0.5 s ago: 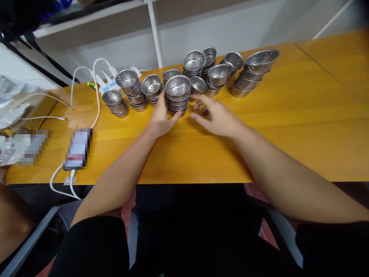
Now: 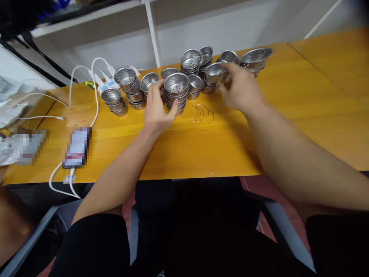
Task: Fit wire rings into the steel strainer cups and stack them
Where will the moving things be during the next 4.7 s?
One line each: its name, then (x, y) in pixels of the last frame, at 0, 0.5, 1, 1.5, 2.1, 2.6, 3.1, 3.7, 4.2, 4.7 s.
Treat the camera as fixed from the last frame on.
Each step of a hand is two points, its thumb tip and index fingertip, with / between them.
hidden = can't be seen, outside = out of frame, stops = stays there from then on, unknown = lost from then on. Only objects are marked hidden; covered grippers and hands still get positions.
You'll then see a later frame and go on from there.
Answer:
steel strainer cup: (215, 74) (216, 71) (205, 78) (184, 107) (184, 110) (185, 114) (177, 113) (177, 115) (189, 114) (197, 111)
bunch of thin wire rings: (203, 114) (203, 114) (203, 114) hidden hidden hidden (199, 114) (210, 114) (244, 112) hidden
left hand: (177, 102)/(164, 81) (188, 117)/(182, 119) (181, 114)/(178, 105) (193, 122)/(186, 96) (189, 125)/(188, 97) (188, 127)/(188, 105) (179, 125)/(178, 106) (178, 127)/(178, 108) (187, 126)/(185, 102) (191, 121)/(192, 109)
right hand: (216, 86)/(217, 70) (215, 81)/(218, 80) (205, 91)/(208, 89) (189, 116)/(180, 110) (187, 121)/(191, 117) (186, 122)/(193, 119) (194, 117)/(197, 116) (203, 117)/(207, 116) (235, 104)/(233, 104) (194, 99)/(190, 92)

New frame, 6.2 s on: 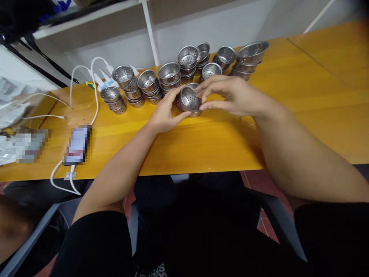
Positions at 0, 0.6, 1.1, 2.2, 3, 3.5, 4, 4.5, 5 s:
steel strainer cup: (188, 99) (187, 99) (194, 98) (192, 104) hidden hidden hidden (190, 109) (190, 109)
steel strainer cup: (194, 86) (194, 86) (194, 86) (205, 91) (189, 94) (187, 98) (190, 99) (186, 93) (185, 91)
left hand: (188, 118)/(185, 86) (188, 118)/(184, 87) (193, 113)/(189, 88) (191, 116)/(187, 93) (190, 111)/(187, 81) (190, 112)/(188, 85) (191, 115)/(189, 87) (186, 108)/(178, 79) (182, 106)/(173, 77)
right hand: (199, 111)/(201, 107) (219, 97)/(218, 94) (199, 105)/(195, 96) (200, 101)/(201, 98) (185, 114)/(183, 107) (190, 110)/(189, 99) (206, 115)/(207, 105) (219, 110)/(228, 103) (191, 107)/(187, 94)

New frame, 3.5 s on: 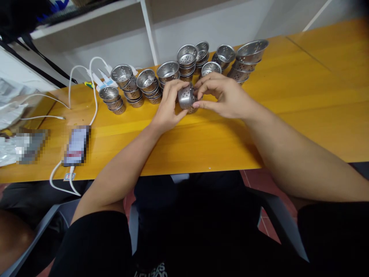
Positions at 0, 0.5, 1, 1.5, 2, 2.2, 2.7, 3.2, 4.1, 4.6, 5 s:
steel strainer cup: (186, 98) (189, 99) (185, 92) (184, 91) (187, 97) (187, 96) (189, 97) (189, 98) hidden hidden hidden
steel strainer cup: (211, 69) (211, 69) (211, 69) (211, 69) (211, 69) (211, 69) (211, 72) (216, 64) (184, 88) (186, 90) (187, 90)
left hand: (190, 111)/(188, 84) (191, 115)/(189, 86) (186, 108)/(177, 78) (182, 106)/(172, 76) (188, 103)/(183, 82) (187, 105)/(183, 83) (189, 114)/(186, 89) (190, 112)/(186, 85) (186, 111)/(178, 73) (184, 111)/(180, 73) (185, 112)/(182, 74)
right hand: (190, 110)/(189, 99) (206, 114)/(207, 104) (218, 109)/(227, 103) (191, 107)/(186, 93) (192, 105)/(188, 92) (192, 106)/(188, 93) (199, 94)/(203, 82) (206, 78)/(209, 80) (188, 110)/(189, 104) (195, 99)/(190, 99) (195, 99)/(190, 99)

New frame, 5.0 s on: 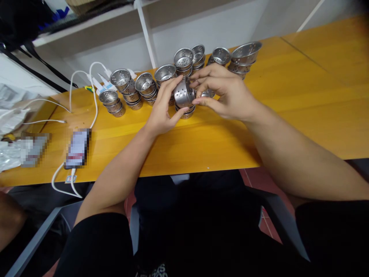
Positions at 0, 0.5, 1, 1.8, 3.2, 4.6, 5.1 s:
steel strainer cup: (184, 92) (174, 88) (181, 89) (186, 93) hidden (191, 94) (191, 94)
steel strainer cup: (207, 93) (207, 93) (207, 93) (207, 93) (182, 91) (171, 84) (180, 83)
left hand: (183, 114)/(179, 76) (174, 110)/(159, 76) (181, 102)/(166, 72) (184, 106)/(175, 78) (183, 114)/(168, 74) (175, 107)/(157, 72) (179, 101)/(166, 69)
right hand: (192, 100)/(187, 101) (215, 95)/(220, 93) (218, 88)/(215, 85) (190, 102)/(188, 93) (188, 113)/(196, 103) (205, 93)/(213, 91) (206, 88)/(205, 82)

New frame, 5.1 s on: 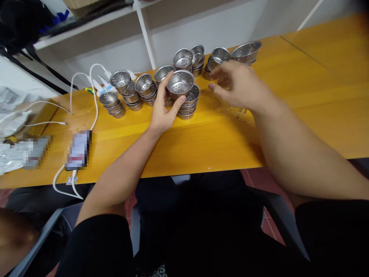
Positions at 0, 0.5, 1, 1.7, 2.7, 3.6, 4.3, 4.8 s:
steel strainer cup: (186, 116) (186, 116) (186, 116) (194, 102) (190, 98) (190, 98) (190, 98) hidden
steel strainer cup: (187, 113) (187, 113) (187, 113) (195, 97) (190, 93) (190, 93) (190, 93) hidden
steel strainer cup: (187, 109) (187, 109) (187, 109) (197, 92) (191, 88) (191, 88) (191, 88) hidden
steel strainer cup: (192, 95) (192, 95) (192, 95) (199, 86) (192, 81) (192, 81) (192, 81) hidden
steel strainer cup: (180, 84) (188, 88) (188, 88) (201, 73) (193, 68) stops
steel strainer cup: (144, 84) (144, 84) (144, 84) (144, 84) (148, 89) (149, 87) (150, 92) (153, 92)
left hand: (179, 101)/(165, 70) (184, 104)/(185, 77) (183, 101)/(179, 73) (163, 96)/(163, 79) (158, 99)/(155, 97) (163, 97)/(148, 77) (162, 104)/(150, 88) (161, 105)/(153, 92)
right hand: (206, 88)/(205, 82) (192, 96)/(182, 83) (188, 97)/(180, 79) (189, 97)/(199, 70) (192, 99)/(198, 85) (191, 101)/(198, 86) (194, 99)/(203, 91) (176, 124)/(170, 103)

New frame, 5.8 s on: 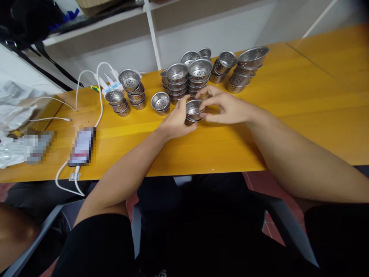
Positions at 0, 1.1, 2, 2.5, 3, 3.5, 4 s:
steel strainer cup: (194, 109) (188, 102) (189, 100) (178, 102) (180, 101) (184, 113) (182, 113)
steel strainer cup: (193, 119) (195, 119) (195, 119) (195, 119) (194, 118) (209, 106) (194, 106)
left hand: (191, 125)/(191, 96) (192, 116)/(189, 90) (192, 116)/(185, 89) (186, 113)/(172, 84) (183, 107)/(176, 92) (187, 124)/(184, 99) (193, 121)/(192, 93)
right hand: (196, 123)/(198, 117) (192, 114)/(195, 107) (199, 103)/(198, 99) (211, 113)/(220, 107) (203, 125)/(193, 119) (207, 119)/(211, 110) (193, 120)/(196, 109)

